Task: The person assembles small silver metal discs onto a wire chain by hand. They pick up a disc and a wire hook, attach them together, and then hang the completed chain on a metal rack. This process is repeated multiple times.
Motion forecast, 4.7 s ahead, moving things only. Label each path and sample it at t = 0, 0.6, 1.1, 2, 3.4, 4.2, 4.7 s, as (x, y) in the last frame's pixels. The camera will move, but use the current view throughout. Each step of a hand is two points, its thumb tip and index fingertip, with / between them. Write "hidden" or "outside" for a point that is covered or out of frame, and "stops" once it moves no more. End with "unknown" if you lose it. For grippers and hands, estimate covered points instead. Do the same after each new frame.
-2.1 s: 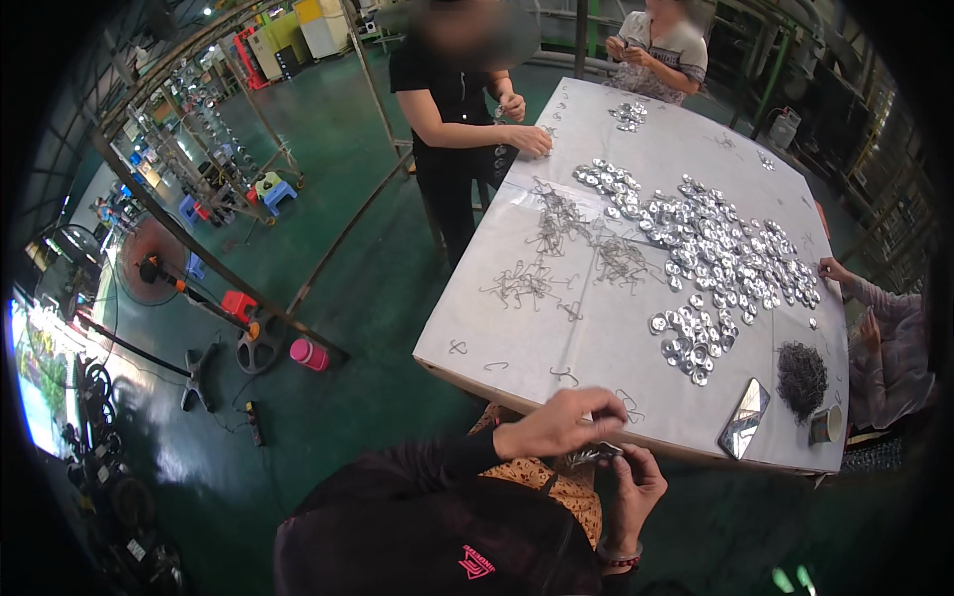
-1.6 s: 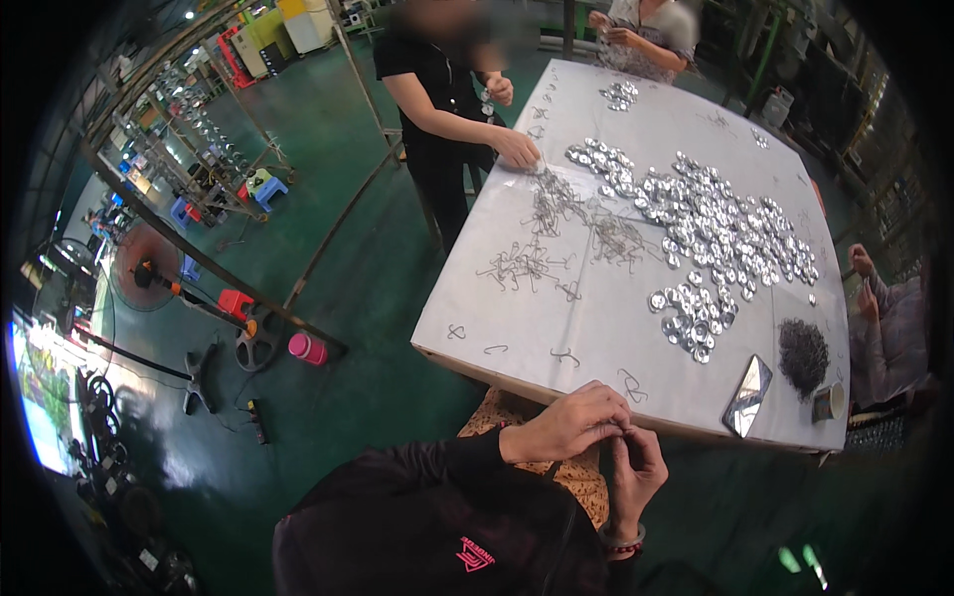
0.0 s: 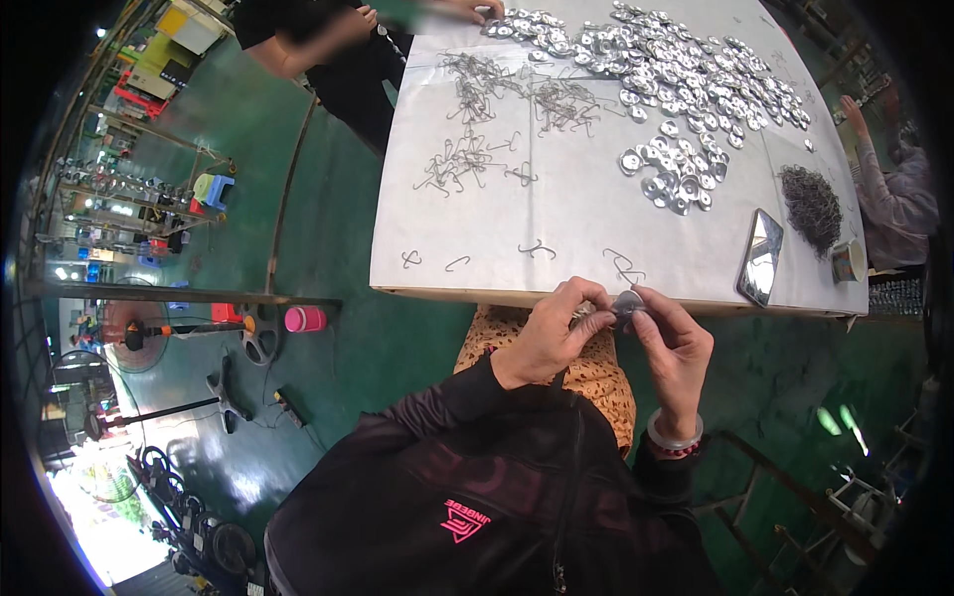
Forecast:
chain of silver discs and wire hooks: (602, 313) (596, 326) (589, 354) (613, 341) (644, 283) (579, 326) (586, 325)
small silver metal disc: (628, 305) (605, 324) (601, 340) hidden hidden hidden hidden
small silver metal disc: hidden hidden hidden hidden (659, 257) (613, 327) (603, 316)
left hand: (608, 320)/(604, 303) (518, 187)/(516, 184) (514, 160)/(512, 155) (615, 337)/(617, 333) (640, 288)/(641, 280) (531, 223)/(530, 211) (522, 158)/(523, 152)
right hand: (635, 316)/(636, 290) (618, 329)/(614, 315) (611, 347)/(611, 330) (623, 345)/(629, 333) (658, 272)/(661, 236) (620, 337)/(624, 322) (616, 323)/(613, 306)

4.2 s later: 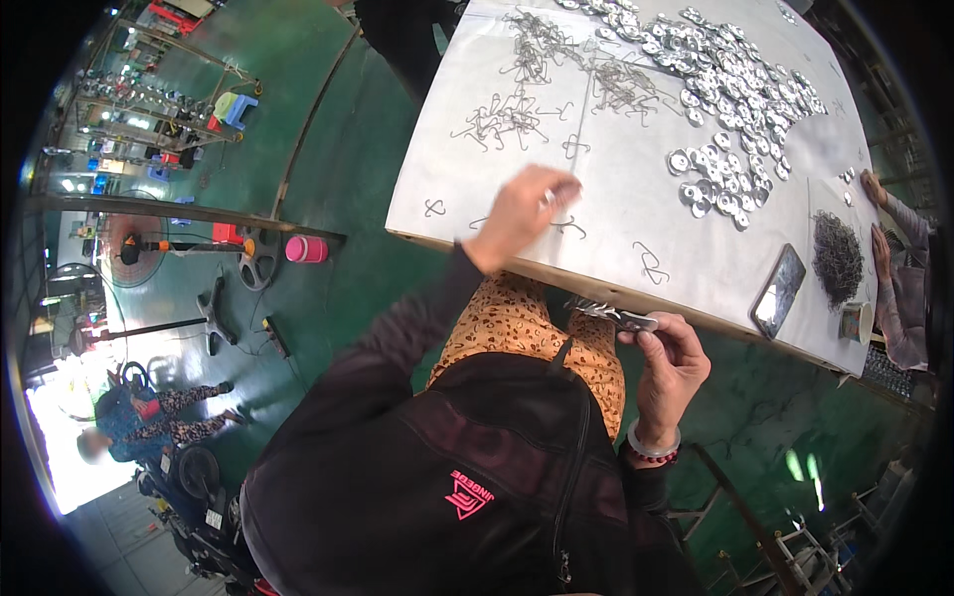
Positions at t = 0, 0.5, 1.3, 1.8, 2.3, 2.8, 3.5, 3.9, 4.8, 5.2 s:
chain of silver discs and wire hooks: (604, 313) (613, 314) (655, 302) (653, 313) (634, 334) (646, 308) (627, 304) (613, 310) (598, 317) (628, 316)
small silver metal disc: (637, 322) (632, 309) (664, 295) (662, 316) hidden hidden hidden hidden hidden hidden
small silver metal disc: hidden hidden hidden hidden hidden (677, 287) (647, 299) (629, 310) (637, 308) (640, 307)
bent wire hook: hidden (574, 135) (659, 273) hidden hidden hidden hidden hidden hidden hidden
left hand: (572, 197)/(573, 185) (573, 129)/(574, 123) (646, 298)/(651, 283) (639, 307)/(643, 296) (627, 321)/(636, 318) (638, 302)/(646, 293) (622, 308)/(621, 286) (561, 140)/(546, 142) (624, 304)/(631, 296) (627, 303)/(627, 291)
right hand: (642, 333)/(649, 319) (643, 319)/(643, 302) (663, 312)/(679, 295) (686, 316)/(682, 299) (716, 206)/(721, 189) (680, 294)/(692, 263) (648, 307)/(659, 286) (637, 323)/(640, 306) (640, 324)/(644, 303) (644, 320)/(658, 303)

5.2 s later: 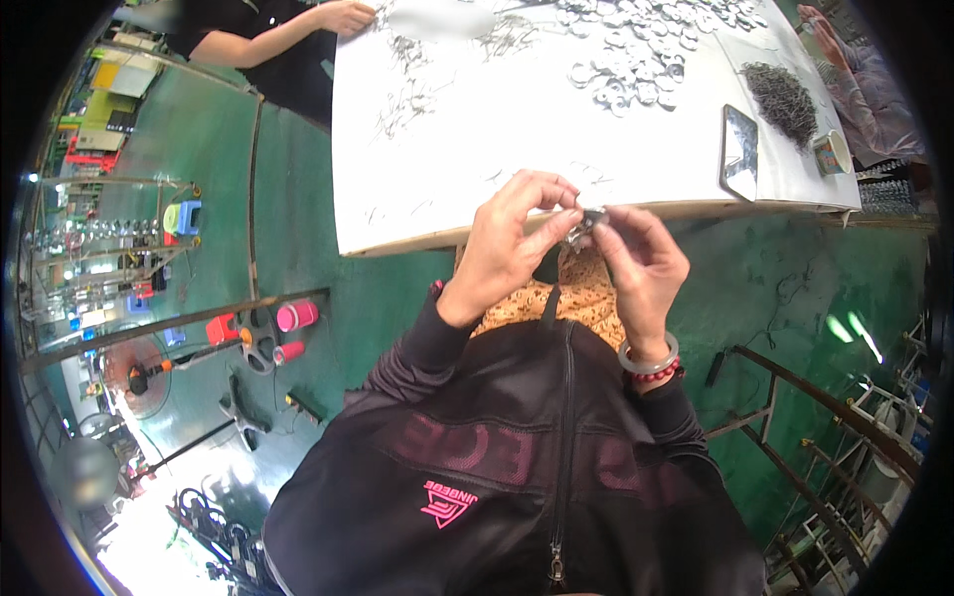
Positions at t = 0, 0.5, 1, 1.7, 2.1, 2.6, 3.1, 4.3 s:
small silver metal disc: hidden hidden (644, 105) (597, 192) (589, 222) (618, 186) (604, 206) hidden
bent wire hook: hidden hidden hidden hidden hidden (422, 75) (602, 181) hidden
left hand: (573, 219)/(568, 207) (594, 231)/(606, 219) (584, 225)/(592, 216) (585, 219)/(577, 205) (446, 118)/(444, 113) (424, 84)/(425, 80) (588, 192)/(594, 182) (591, 226)/(599, 211)
right hand: (601, 229)/(607, 206) (634, 122)/(635, 104) (645, 119)/(643, 98) (612, 212)/(613, 189) (607, 232)/(604, 211) (635, 193)/(627, 166) (621, 204)/(616, 183) (622, 100)/(615, 79)

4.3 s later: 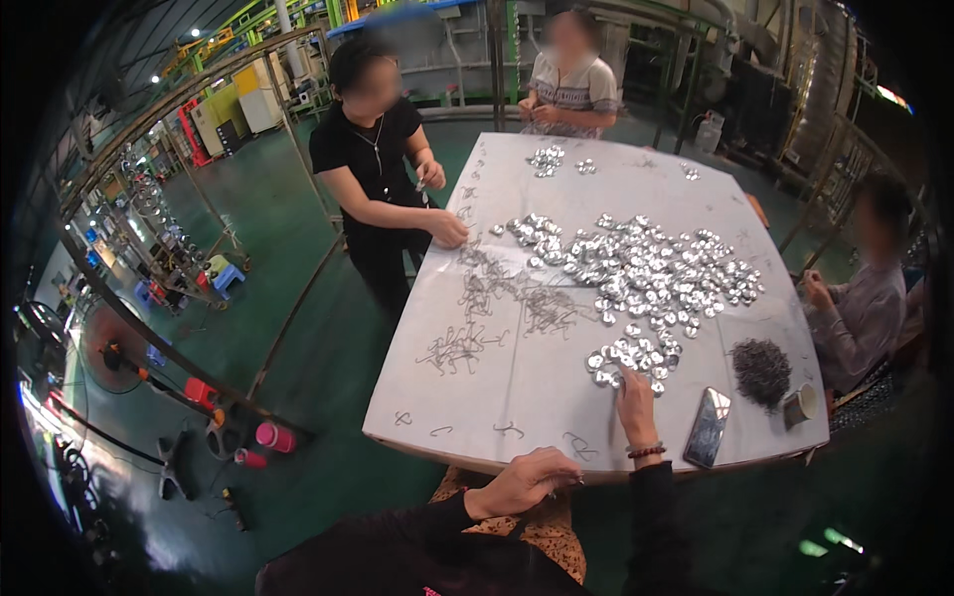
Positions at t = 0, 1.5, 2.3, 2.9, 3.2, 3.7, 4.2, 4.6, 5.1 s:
chain of silver discs and wire hooks: (563, 486) (557, 480) (569, 476) (588, 464) (594, 462) (664, 493) (769, 595) hidden hidden
small silver metal disc: hidden (579, 472) hidden hidden hidden (757, 484) hidden hidden hidden
left hand: (567, 483)/(576, 474) (480, 354)/(477, 351) (578, 475)/(580, 464) (598, 469)/(597, 458) (611, 469)/(612, 459) (674, 458)/(685, 438) (610, 532)/(617, 526) (639, 472)/(645, 470) (652, 474)/(661, 470)
right hand: (626, 384)/(626, 366) (582, 479)/(586, 464) (586, 473)/(588, 461) (605, 470)/(608, 458) (604, 478)/(617, 457) (757, 496)/(776, 479) unknown

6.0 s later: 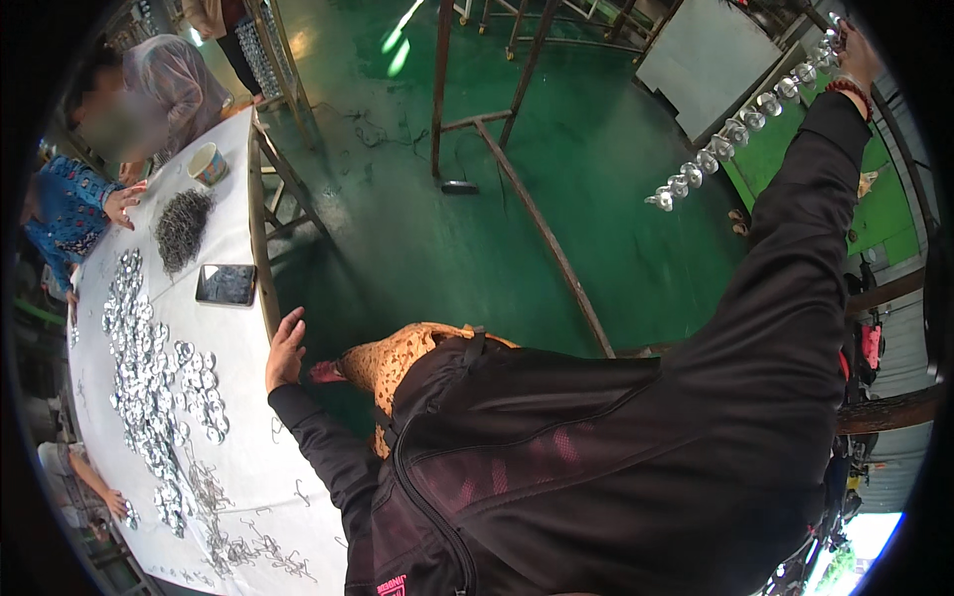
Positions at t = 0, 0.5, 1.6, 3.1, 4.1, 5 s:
chain of silver discs and wire hooks: (718, 117) (731, 106) hidden hidden hidden (723, 191)
small silver metal disc: hidden hidden hidden hidden (270, 418) (336, 362)
bent wire hook: hidden hidden hidden (271, 460) (270, 436) (332, 367)
left hand: (301, 322)/(301, 309) (301, 329)/(301, 314) (277, 483)/(279, 489) (269, 460)/(268, 455) (273, 427)/(266, 428) (302, 411)/(301, 402)

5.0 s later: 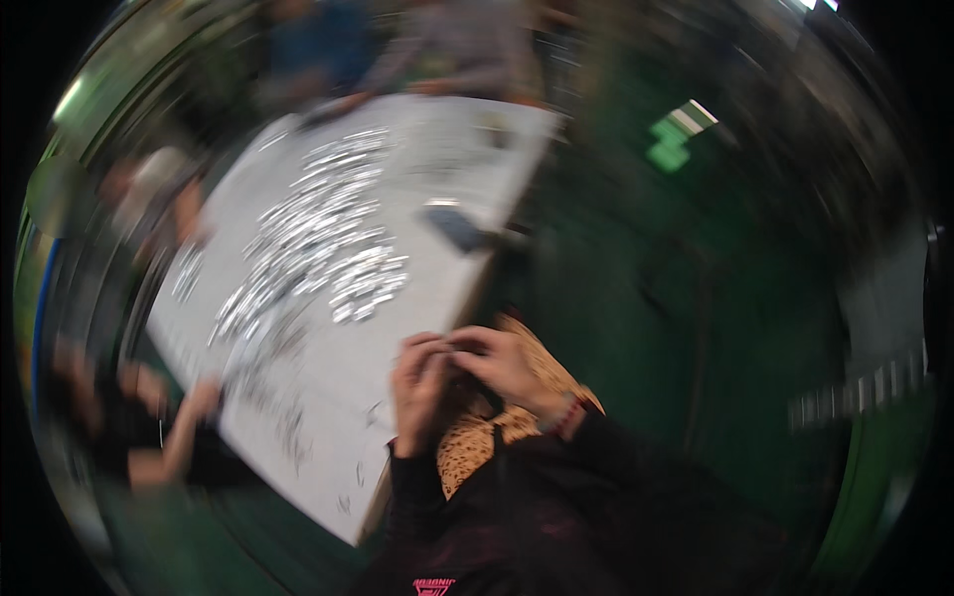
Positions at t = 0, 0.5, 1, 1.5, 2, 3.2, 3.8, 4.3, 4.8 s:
chain of silver discs and wire hooks: (862, 393) (862, 393) (862, 393) (862, 393) (850, 386) (789, 400) hidden hidden hidden
small silver metal disc: (502, 345) (565, 343) (625, 333) (675, 352) (732, 369) hidden hidden hidden hidden
bent wire hook: (500, 345) (566, 335) (619, 315) (671, 342) (732, 359) hidden hidden hidden hidden
left hand: (444, 359)/(450, 352) (563, 342)/(565, 347) (621, 324)/(624, 323) (674, 340)/(674, 346) (731, 362)/(731, 364) (744, 402)/(751, 380) (353, 389)/(346, 401) (298, 387)/(295, 389) (353, 356)/(350, 352)
right hand: (455, 356)/(448, 339) (567, 347)/(568, 336) (629, 340)/(633, 325) (747, 411)/(739, 401) (792, 408)/(792, 396) (764, 410)/(765, 409) (598, 262)/(608, 255) (489, 285)/(481, 267) (390, 284)/(374, 278)

